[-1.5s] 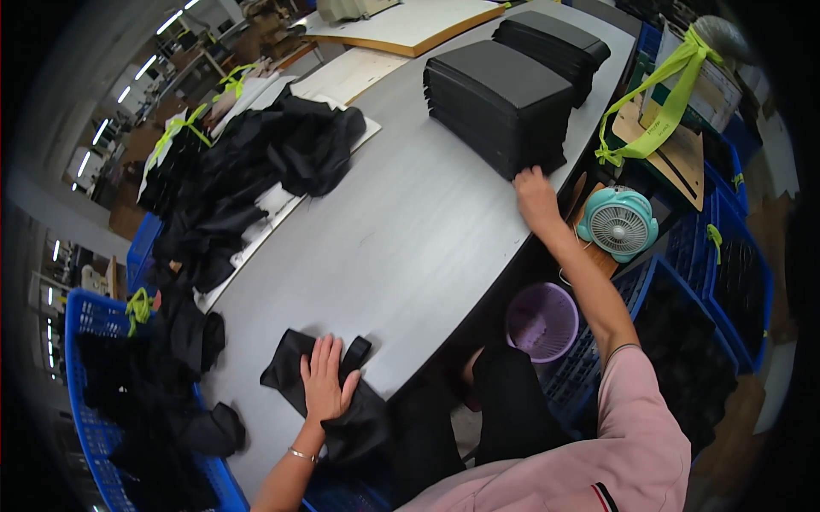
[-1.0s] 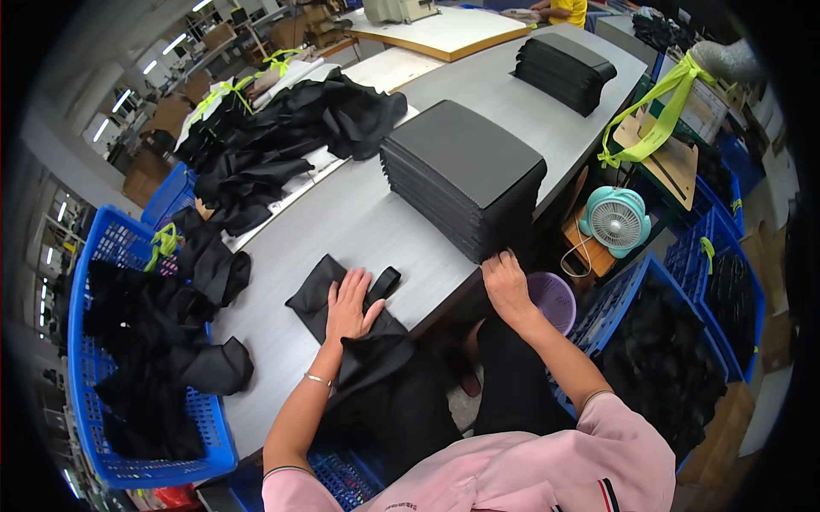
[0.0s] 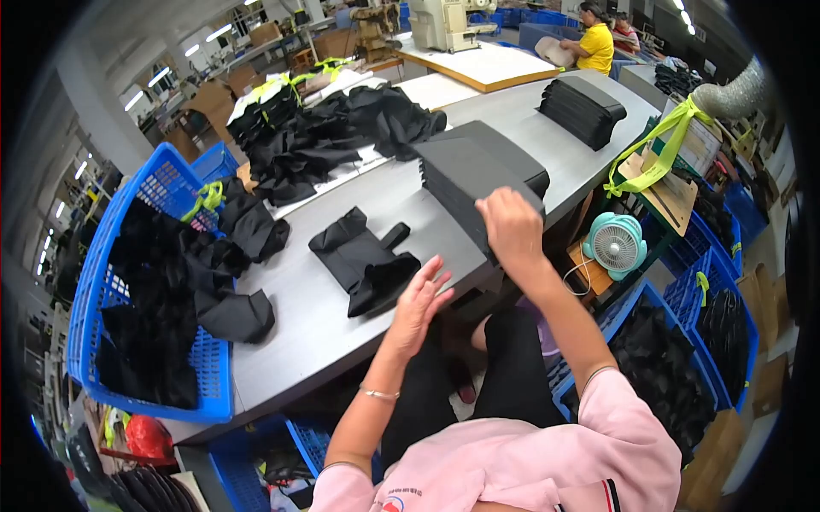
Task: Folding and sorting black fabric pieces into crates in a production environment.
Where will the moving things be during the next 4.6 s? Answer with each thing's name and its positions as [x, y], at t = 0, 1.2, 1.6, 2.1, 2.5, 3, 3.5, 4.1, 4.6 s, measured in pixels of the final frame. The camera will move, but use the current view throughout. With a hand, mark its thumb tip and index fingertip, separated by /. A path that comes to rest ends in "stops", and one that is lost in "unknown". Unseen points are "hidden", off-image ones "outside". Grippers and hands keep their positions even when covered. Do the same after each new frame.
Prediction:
single stiff black panel: [474, 164] [464, 334] [426, 318] [408, 325] [398, 308] hidden hidden hidden hidden
black fabric sleeve with loop: [363, 262] [363, 262] [353, 248] [332, 268] [356, 271] [433, 267] [427, 283] [418, 298] [417, 304]
left hand: [426, 280]/[434, 260] [404, 324]/[397, 313] [364, 290]/[368, 277] [323, 301]/[333, 274] [356, 312]/[376, 278] [441, 343]/[473, 316] [423, 371]/[403, 336] [420, 364]/[414, 328] [425, 371]/[415, 333]
right hand: [480, 212]/[490, 211] [481, 354]/[473, 342] [454, 332]/[448, 314] [438, 343]/[434, 322] [443, 347]/[429, 319] [446, 336]/[447, 332] [441, 307]/[433, 301] [444, 304]/[432, 301] [441, 307]/[427, 305]

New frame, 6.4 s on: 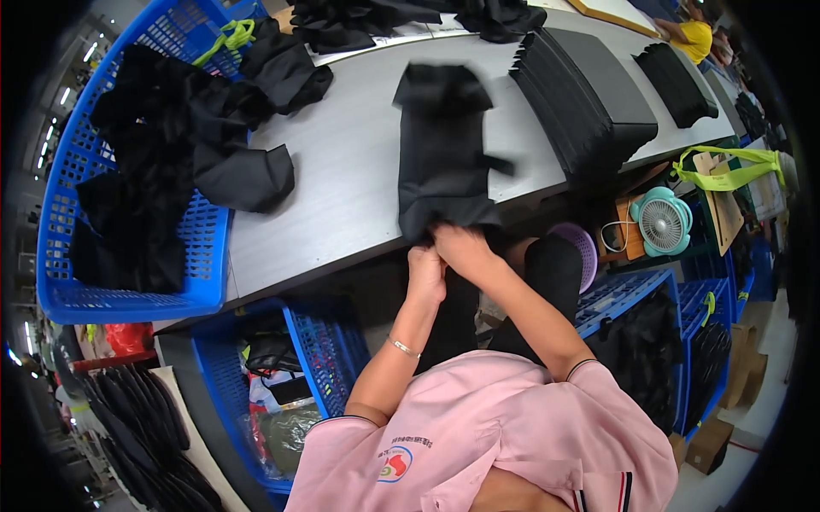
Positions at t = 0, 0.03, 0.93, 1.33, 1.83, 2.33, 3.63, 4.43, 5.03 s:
black fabric sleeve with loop: [443, 154] [440, 161] [441, 187] [441, 208] [428, 215] [442, 225] [460, 282] [449, 239] [447, 238]
left hand: [445, 236]/[448, 239] [448, 237]/[450, 238] [448, 274]/[444, 292] [404, 249]/[420, 236] [413, 246]/[426, 235] [418, 252]/[429, 242] [423, 254]/[433, 248] [425, 309]/[427, 314] [425, 304]/[425, 316]
right hand: [436, 234]/[431, 221] [436, 235]/[431, 220] [434, 256]/[434, 246] [440, 283]/[435, 268] [465, 271]/[480, 266] [480, 313]/[474, 316] [478, 203]/[479, 192] [470, 163]/[480, 164] [472, 162]/[480, 162]

